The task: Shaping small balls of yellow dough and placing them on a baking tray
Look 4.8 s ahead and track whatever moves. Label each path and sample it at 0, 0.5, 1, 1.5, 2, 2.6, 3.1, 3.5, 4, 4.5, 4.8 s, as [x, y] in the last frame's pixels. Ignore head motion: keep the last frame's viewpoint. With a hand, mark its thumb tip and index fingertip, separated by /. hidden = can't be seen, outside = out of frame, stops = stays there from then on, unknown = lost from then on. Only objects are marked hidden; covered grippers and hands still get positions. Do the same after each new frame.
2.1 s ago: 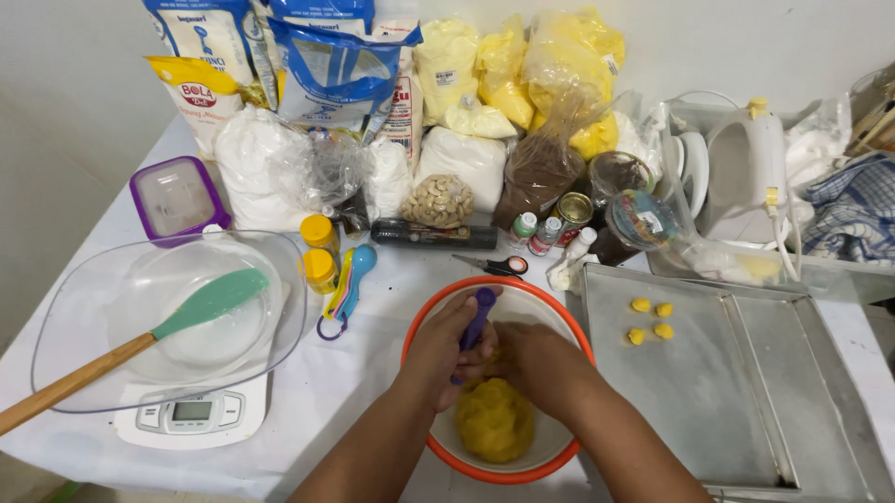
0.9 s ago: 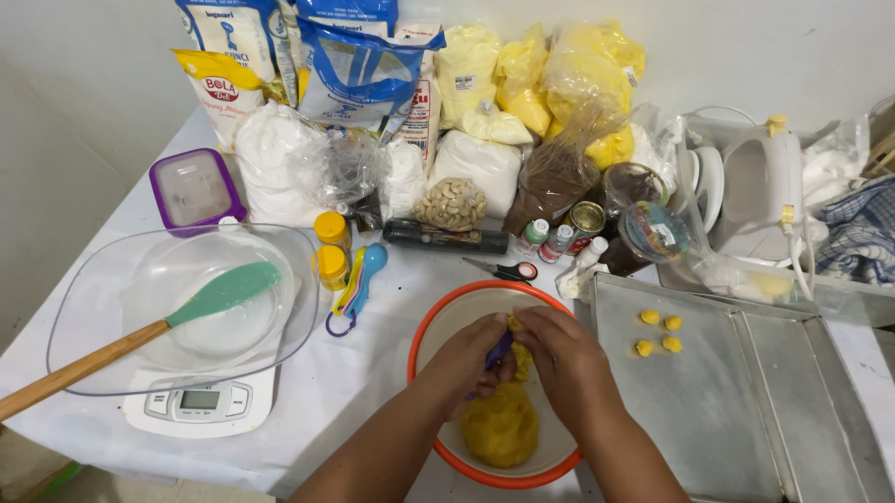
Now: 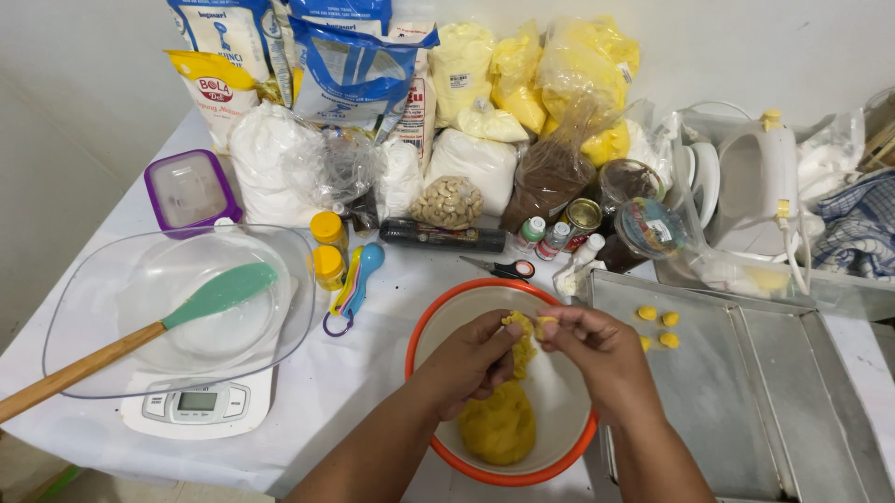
left hand: [520, 323]/[535, 329] [512, 316]/[524, 352] [509, 318]/[529, 333] [512, 317]/[527, 340] [522, 325]/[544, 335] [511, 323]/[526, 341] [519, 323]/[537, 336] [506, 310]/[542, 328] [510, 315]/[523, 342] [512, 322]/[531, 336] [516, 325]/[540, 331]
right hand: [547, 326]/[540, 314] [524, 334]/[514, 320] [532, 344]/[520, 320] [529, 346]/[524, 311] [564, 323]/[550, 317] [527, 337]/[518, 322] [560, 322]/[550, 318] [577, 339]/[546, 317] [524, 339]/[519, 314] [537, 328]/[525, 320] [522, 327]/[520, 325]

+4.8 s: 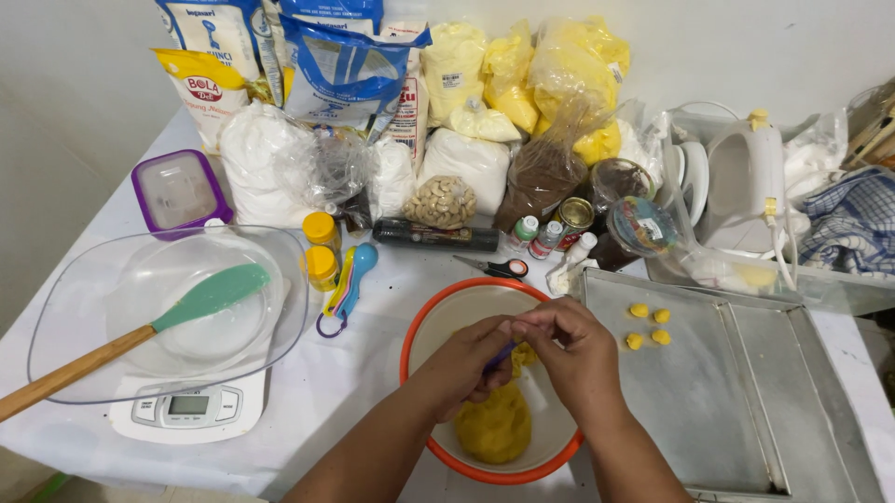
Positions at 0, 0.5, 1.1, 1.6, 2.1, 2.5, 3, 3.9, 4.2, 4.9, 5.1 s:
purple measuring spoon: [499, 355] [503, 357] [504, 353] [493, 329] [491, 326] [492, 329] [493, 344] [496, 355] [498, 355] [492, 362] [495, 349]
small yellow dough ball: [519, 326] [524, 326] [529, 327] [643, 292] [656, 304] stops
small yellow dough ball: hidden hidden hidden hidden hidden [519, 337] [508, 320] hidden hidden hidden [513, 323]
left hand: [511, 323]/[535, 329] [511, 314]/[521, 352] [511, 313]/[522, 352] [489, 301]/[522, 313] [487, 300]/[516, 311] [488, 304]/[508, 322] [496, 307]/[510, 335] [502, 309]/[510, 350] [507, 319]/[520, 341] [506, 319]/[528, 333] [504, 315]/[528, 328]
right hand: [517, 326]/[515, 323] [517, 340]/[514, 323] [518, 342]/[514, 311] [624, 300]/[634, 280] [510, 367]/[507, 367] [526, 341]/[520, 340] [517, 324]/[510, 309] [516, 339]/[507, 331] [519, 337]/[511, 326] [526, 344]/[514, 321] [541, 352]/[525, 312]

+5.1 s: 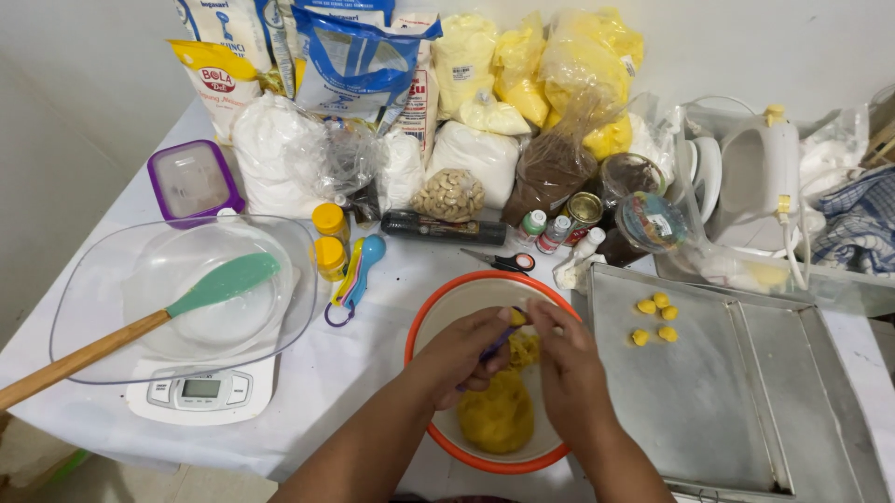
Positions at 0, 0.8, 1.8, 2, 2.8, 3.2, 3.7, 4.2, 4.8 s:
small yellow dough ball: [516, 317] [501, 303] [511, 316] [512, 318] [517, 322] [520, 324] [523, 326] [523, 326] hidden
left hand: [507, 308]/[531, 322] [491, 289]/[505, 303] [505, 305]/[529, 322] [502, 301]/[532, 320] [508, 304]/[511, 344] [510, 315]/[527, 331] [508, 311]/[529, 335] [510, 311]/[537, 333] [509, 308]/[520, 342]
right hand: [543, 346]/[528, 306] [504, 315]/[512, 332] [551, 310]/[539, 307] [553, 323]/[549, 316] [514, 331]/[509, 319] [530, 323]/[523, 313] [533, 342]/[531, 308] [515, 347]/[516, 309] [533, 324]/[515, 311]

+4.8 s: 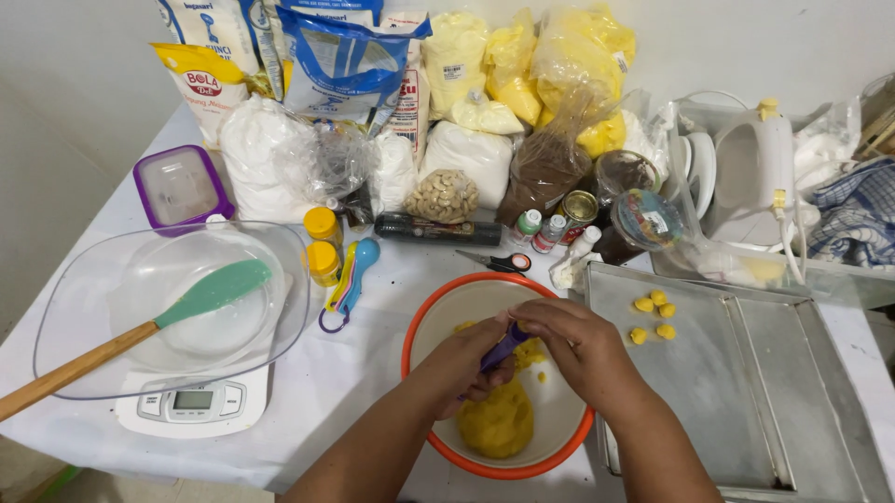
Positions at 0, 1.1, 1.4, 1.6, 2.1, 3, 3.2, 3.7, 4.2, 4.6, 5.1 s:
purple measuring spoon: [503, 347] [490, 324] [489, 326] [489, 326] [487, 325] [499, 347] stops
left hand: [506, 310]/[518, 345] [486, 297]/[518, 312] [486, 296]/[508, 313] [485, 296]/[509, 311] [484, 296]/[511, 310] [505, 314]/[517, 340] [504, 314]/[514, 344] [507, 313]/[521, 340] [511, 316]/[521, 340] [498, 301]/[522, 339] [504, 310]/[519, 336]
right hand: [531, 327]/[512, 314] [573, 328]/[551, 317] [532, 357]/[524, 357] [532, 355]/[533, 359] [544, 382]/[544, 381] [526, 337]/[514, 313] [524, 343]/[511, 309] [517, 336]/[511, 312] [531, 320]/[530, 305] [541, 323]/[534, 300] [518, 332]/[508, 316]

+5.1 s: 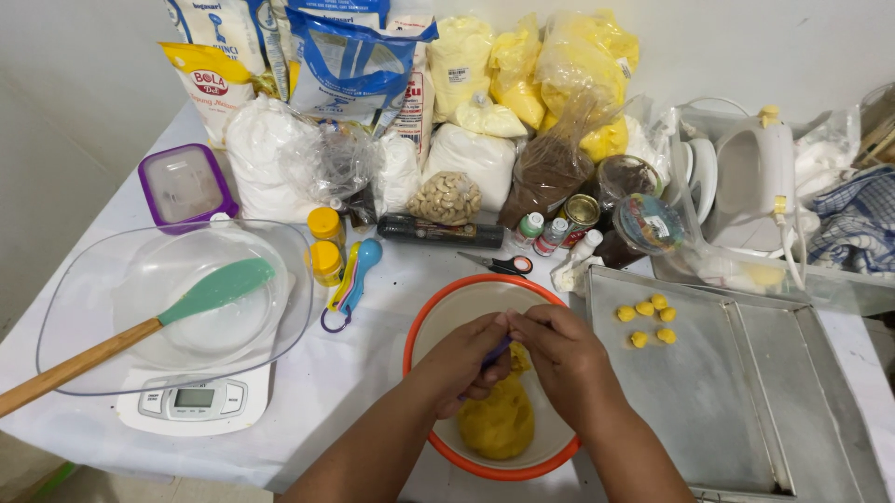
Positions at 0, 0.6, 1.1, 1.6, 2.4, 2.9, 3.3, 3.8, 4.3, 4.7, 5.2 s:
small yellow dough ball: [518, 324] [518, 323] [518, 322] [518, 327] [518, 325] [518, 324] [519, 326] [520, 327] [519, 327] [518, 327] [562, 312]
right hand: [522, 333]/[512, 316] [553, 309]/[542, 308] [530, 335]/[524, 311] [526, 325]/[525, 318] [524, 330]/[519, 320] [551, 329]/[547, 319] [527, 334]/[525, 324] [527, 327]/[529, 325] [517, 334]/[514, 310] [526, 325]/[512, 309] [526, 329]/[513, 317]

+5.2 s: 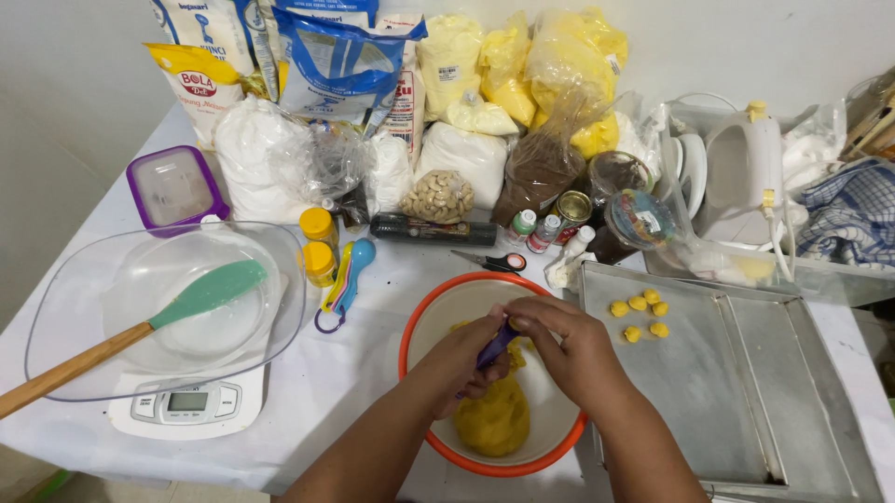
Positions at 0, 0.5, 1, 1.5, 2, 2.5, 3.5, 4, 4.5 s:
purple measuring spoon: [496, 344] [502, 344] [487, 324] [485, 324] [486, 326] [491, 331] [494, 349] stops
small yellow dough ball: [552, 309] [588, 297] [619, 286] [645, 285] stops
small yellow dough ball: hidden hidden hidden hidden hidden [523, 313] [514, 326] [513, 326] [505, 323]
left hand: [501, 303]/[513, 342] [504, 305]/[522, 342] [484, 295]/[516, 314] [483, 296]/[514, 313] [485, 296]/[512, 313] [487, 301]/[503, 323] [503, 311]/[512, 340] [504, 317]/[513, 340] [514, 325]/[520, 332]
right hand: [519, 325]/[506, 314] [531, 315]/[520, 305] [630, 277]/[624, 261] [520, 365]/[521, 360] [531, 347]/[522, 345] [519, 333]/[522, 293] [518, 344]/[520, 305] [524, 335]/[514, 310] [520, 337]/[512, 324]

